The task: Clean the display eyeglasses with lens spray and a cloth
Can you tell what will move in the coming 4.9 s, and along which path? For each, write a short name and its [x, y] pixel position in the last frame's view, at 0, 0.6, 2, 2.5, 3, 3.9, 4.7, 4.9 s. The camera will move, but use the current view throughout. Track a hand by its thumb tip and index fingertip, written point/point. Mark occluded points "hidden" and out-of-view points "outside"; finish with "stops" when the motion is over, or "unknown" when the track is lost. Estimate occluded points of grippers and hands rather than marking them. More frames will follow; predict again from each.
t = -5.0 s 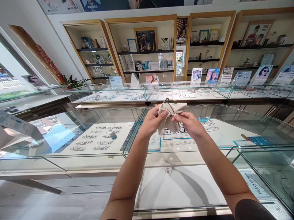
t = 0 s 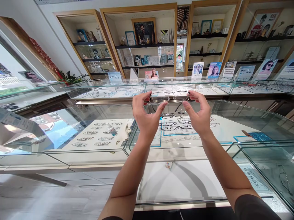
left hand: [167, 102]/[153, 93] [168, 102]/[153, 93] [161, 101]/[152, 91] [166, 102]/[151, 92] [166, 102]/[151, 91] [167, 105]/[146, 95] [166, 104]/[152, 91] [167, 104]/[154, 91]
right hand: [184, 102]/[188, 92] [184, 102]/[187, 91] [184, 103]/[187, 92] [182, 103]/[185, 91] [183, 103]/[186, 91] [183, 103]/[184, 90] [190, 100]/[186, 98] [191, 100]/[186, 99]

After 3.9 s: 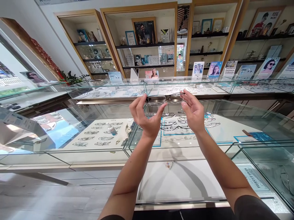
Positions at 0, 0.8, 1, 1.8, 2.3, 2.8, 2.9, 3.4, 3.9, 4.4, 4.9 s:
thin metal-frame eyeglasses: [166, 100] [167, 99] [169, 100] [169, 104] [171, 107] [175, 102] [174, 103] [172, 102] [171, 104] [170, 113] [171, 114]
left hand: [166, 105]/[145, 95] [165, 104]/[151, 91] [166, 104]/[153, 91] [174, 112]/[167, 95] [173, 112]/[166, 93] [170, 105]/[164, 101] [172, 105]/[168, 110] [175, 107]/[173, 109] [170, 105]/[167, 108] [166, 115]/[166, 116] [166, 118]/[167, 118]
right hand: [182, 103]/[183, 90] [189, 100]/[186, 98] [190, 100]/[185, 99] [178, 107]/[176, 109] [176, 108]/[176, 113] [177, 105]/[175, 108] [176, 105]/[175, 108] [174, 107]/[171, 106] [180, 102]/[178, 104] [184, 102]/[181, 104] [184, 100]/[181, 104]

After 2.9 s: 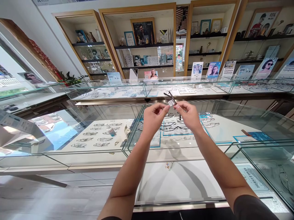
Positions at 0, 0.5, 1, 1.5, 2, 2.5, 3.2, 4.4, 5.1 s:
thin metal-frame eyeglasses: [173, 103] [171, 103] [170, 104] [169, 114] [170, 114] hidden hidden hidden hidden
black-frame eyeglasses: hidden hidden hidden hidden hidden [168, 114] [171, 102] [172, 105] [171, 105]
left hand: [171, 106]/[167, 110] [174, 107]/[172, 109] [169, 106]/[166, 109] [165, 115]/[166, 116] [166, 118]/[166, 119] [167, 116]/[167, 114] [169, 102]/[168, 105] [171, 108]/[170, 111] [172, 108]/[171, 109]
right hand: [175, 106]/[173, 108] [173, 107]/[170, 106] [179, 103]/[176, 104] [183, 102]/[180, 105] [183, 101]/[180, 104] [184, 100]/[181, 103] [184, 99]/[181, 103] [173, 109]/[174, 113] [174, 109]/[174, 112]

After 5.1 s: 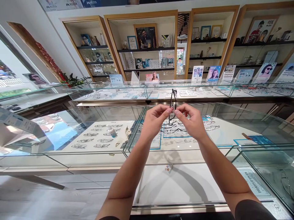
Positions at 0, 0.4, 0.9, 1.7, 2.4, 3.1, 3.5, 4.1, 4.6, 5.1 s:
black-frame eyeglasses: [173, 107] [173, 107] [173, 107] [173, 107] [169, 107] [165, 106] [157, 103] [166, 111] [163, 115] [166, 112]
left hand: [173, 110]/[172, 111] [173, 110]/[172, 111] [173, 110]/[172, 111] [172, 109]/[171, 110] [168, 109]/[169, 111] [167, 106]/[166, 108] [159, 103]/[158, 105] [167, 113]/[167, 115] [114, 126]/[103, 122] [117, 129]/[114, 129]
right hand: [175, 111]/[175, 114] [175, 111]/[175, 114] [175, 110]/[176, 115] [177, 109]/[177, 114] [187, 104]/[190, 97] [184, 109]/[182, 108] [179, 111]/[180, 114] [164, 118]/[163, 115] [161, 121]/[159, 119] [164, 119]/[161, 117]

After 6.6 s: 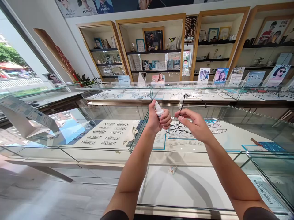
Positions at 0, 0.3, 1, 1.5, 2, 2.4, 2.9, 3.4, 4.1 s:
black-frame eyeglasses: [181, 112] [179, 112] [177, 117] [180, 111] [184, 109] [183, 109] [181, 110] [180, 111] [179, 113]
small white spray bottle: [159, 111] [160, 113] [168, 115] [170, 115] [176, 119] [134, 110] [108, 131] stops
left hand: [151, 96]/[159, 118] [152, 98]/[160, 120] [169, 107]/[168, 122] [171, 107]/[169, 123] [179, 112]/[171, 128] [139, 107]/[141, 113] [114, 130]/[112, 130] [113, 132]/[109, 130] [134, 137]/[132, 131]
right hand: [179, 117]/[175, 116] [178, 118]/[175, 118] [178, 120]/[174, 123] [181, 115]/[177, 117] [186, 110]/[182, 111] [184, 110]/[181, 111] [182, 111]/[178, 113] [181, 112]/[178, 114] [181, 114]/[179, 116]

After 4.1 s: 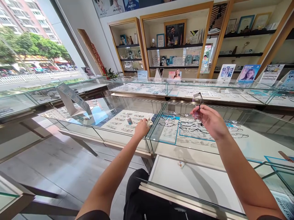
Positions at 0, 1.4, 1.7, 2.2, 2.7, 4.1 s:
black-frame eyeglasses: [198, 108] [197, 109] [198, 107] [198, 106] [193, 112] [195, 112]
beige cleaning cloth: [149, 124] [150, 114] [176, 104] [195, 103] [191, 108] [199, 107]
left hand: [149, 127]/[147, 121] [145, 107]/[145, 109] [167, 93]/[166, 98] [187, 93]/[183, 101] [190, 99]/[187, 105] [197, 103]/[193, 109]
right hand: [199, 109]/[197, 111] [198, 109]/[194, 111] [200, 108]/[196, 110] [198, 107]/[194, 110] [192, 111]/[188, 116] [194, 114]/[189, 120]

